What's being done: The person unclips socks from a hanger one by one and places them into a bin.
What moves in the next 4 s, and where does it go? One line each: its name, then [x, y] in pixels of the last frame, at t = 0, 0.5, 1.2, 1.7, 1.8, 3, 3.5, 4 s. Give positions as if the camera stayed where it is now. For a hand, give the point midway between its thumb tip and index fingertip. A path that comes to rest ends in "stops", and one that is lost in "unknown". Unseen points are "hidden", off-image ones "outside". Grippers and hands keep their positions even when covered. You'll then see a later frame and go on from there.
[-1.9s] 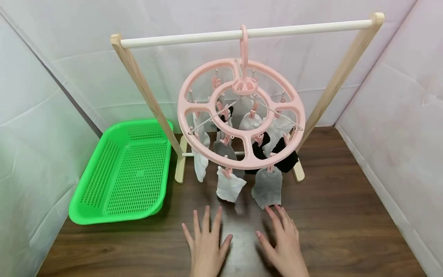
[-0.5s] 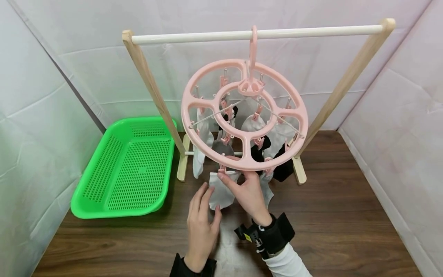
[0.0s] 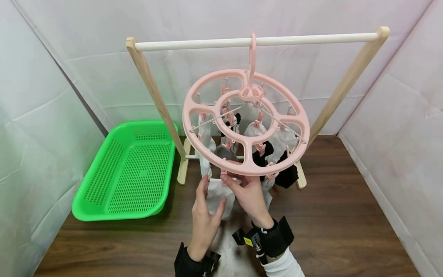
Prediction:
white sock: [219, 195] [224, 202] [222, 210] [217, 211] [216, 209] [201, 200] [199, 196] [192, 200]
left hand: [218, 185] [221, 190] [220, 200] [215, 201] [214, 201] [197, 194] [196, 193] [188, 196]
right hand: [226, 167] [226, 171] [228, 169] [228, 175] [228, 175] [235, 184] [237, 201] [241, 220]

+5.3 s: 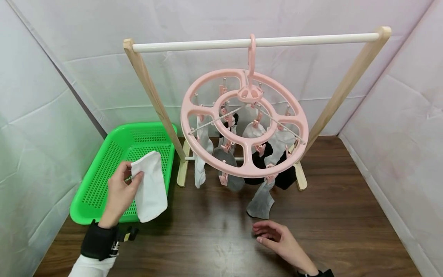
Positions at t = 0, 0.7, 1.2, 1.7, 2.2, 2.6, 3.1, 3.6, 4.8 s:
white sock: [150, 186] [135, 174] [132, 170] stops
gray sock: [261, 201] [261, 201] [261, 201] [261, 201] [261, 201] [261, 201] [261, 201] [261, 201] [241, 215]
left hand: [146, 169] [137, 160] [130, 155] [138, 157] [158, 161] [172, 168] [192, 178] [204, 191] [248, 198]
right hand: [256, 227] [257, 230] [259, 230] [264, 225] [279, 186] [272, 170] [267, 169] [270, 172] [250, 180]

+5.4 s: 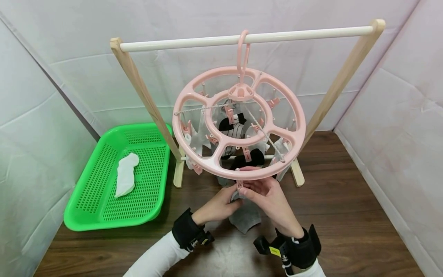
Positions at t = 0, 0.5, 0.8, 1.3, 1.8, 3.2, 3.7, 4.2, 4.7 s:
gray sock: [245, 213] [244, 214] [242, 213] [236, 217] [230, 218] [213, 216] [206, 201] [189, 187] [166, 171]
left hand: [247, 190] [244, 195] [243, 195] [240, 197] [235, 198] [220, 194] [213, 185] [194, 171] [169, 154]
right hand: [242, 177] [240, 179] [242, 177] [244, 177] [246, 178] [238, 221] [237, 223] [238, 227] [239, 229]

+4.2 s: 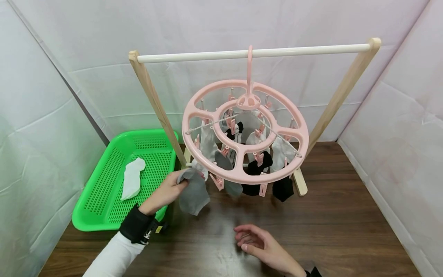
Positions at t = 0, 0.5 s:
gray sock: [193, 192] [172, 174]
left hand: [198, 175] [175, 158]

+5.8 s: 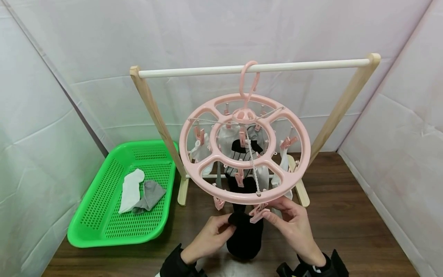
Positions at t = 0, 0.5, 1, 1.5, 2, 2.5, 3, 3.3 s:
black sock: [244, 235] [237, 238] [233, 236] [226, 234] [215, 225] [203, 215] [189, 202] [178, 199]
left hand: [242, 221] [235, 224] [230, 224] [224, 221] [213, 211] [201, 203] [188, 190] [176, 186]
right hand: [263, 202] [264, 205] [263, 205] [254, 220] [251, 233] [253, 241] [250, 243] [249, 245]

